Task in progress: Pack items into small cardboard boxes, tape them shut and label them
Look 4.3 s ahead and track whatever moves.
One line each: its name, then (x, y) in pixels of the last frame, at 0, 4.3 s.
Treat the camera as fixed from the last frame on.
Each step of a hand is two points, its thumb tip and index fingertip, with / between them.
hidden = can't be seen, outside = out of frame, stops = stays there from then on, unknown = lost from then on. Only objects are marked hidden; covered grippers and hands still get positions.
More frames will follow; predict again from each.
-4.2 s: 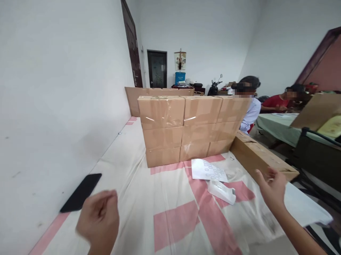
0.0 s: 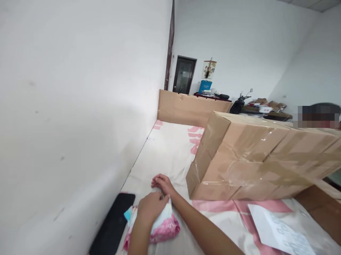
pink and white soft packet: (155, 225) outside
left hand: (169, 195)/(164, 206) outside
right hand: (154, 177)/(154, 181) outside

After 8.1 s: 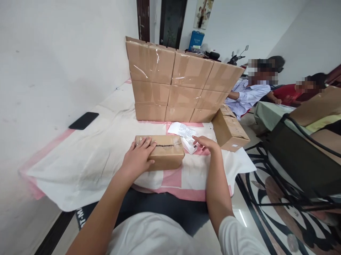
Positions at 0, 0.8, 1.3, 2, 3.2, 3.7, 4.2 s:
small cardboard box with ragged flaps: (161, 152) (153, 145) stops
left hand: (152, 158)/(157, 143) (195, 149)/(189, 134) (194, 149)/(188, 135) (194, 155)/(194, 149) (157, 137)/(160, 137) (156, 139)/(160, 137) (155, 132)/(155, 129)
right hand: (192, 136)/(194, 143) (192, 143)/(195, 143) unknown

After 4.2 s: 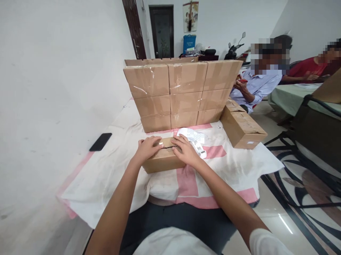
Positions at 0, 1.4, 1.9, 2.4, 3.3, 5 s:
small cardboard box with ragged flaps: (164, 157) (166, 153) (169, 153) (169, 153) (172, 152) (268, 160)
left hand: (162, 144)/(162, 140) (202, 137)/(203, 132) (201, 138)/(200, 137) (188, 130)/(188, 134) (178, 135)/(174, 133) (129, 159)/(132, 158)
right hand: (173, 148)/(170, 142) (205, 136)/(207, 125) (205, 138)/(204, 130) (213, 131)/(213, 127) (197, 140)/(196, 144) (265, 174)/(304, 178)

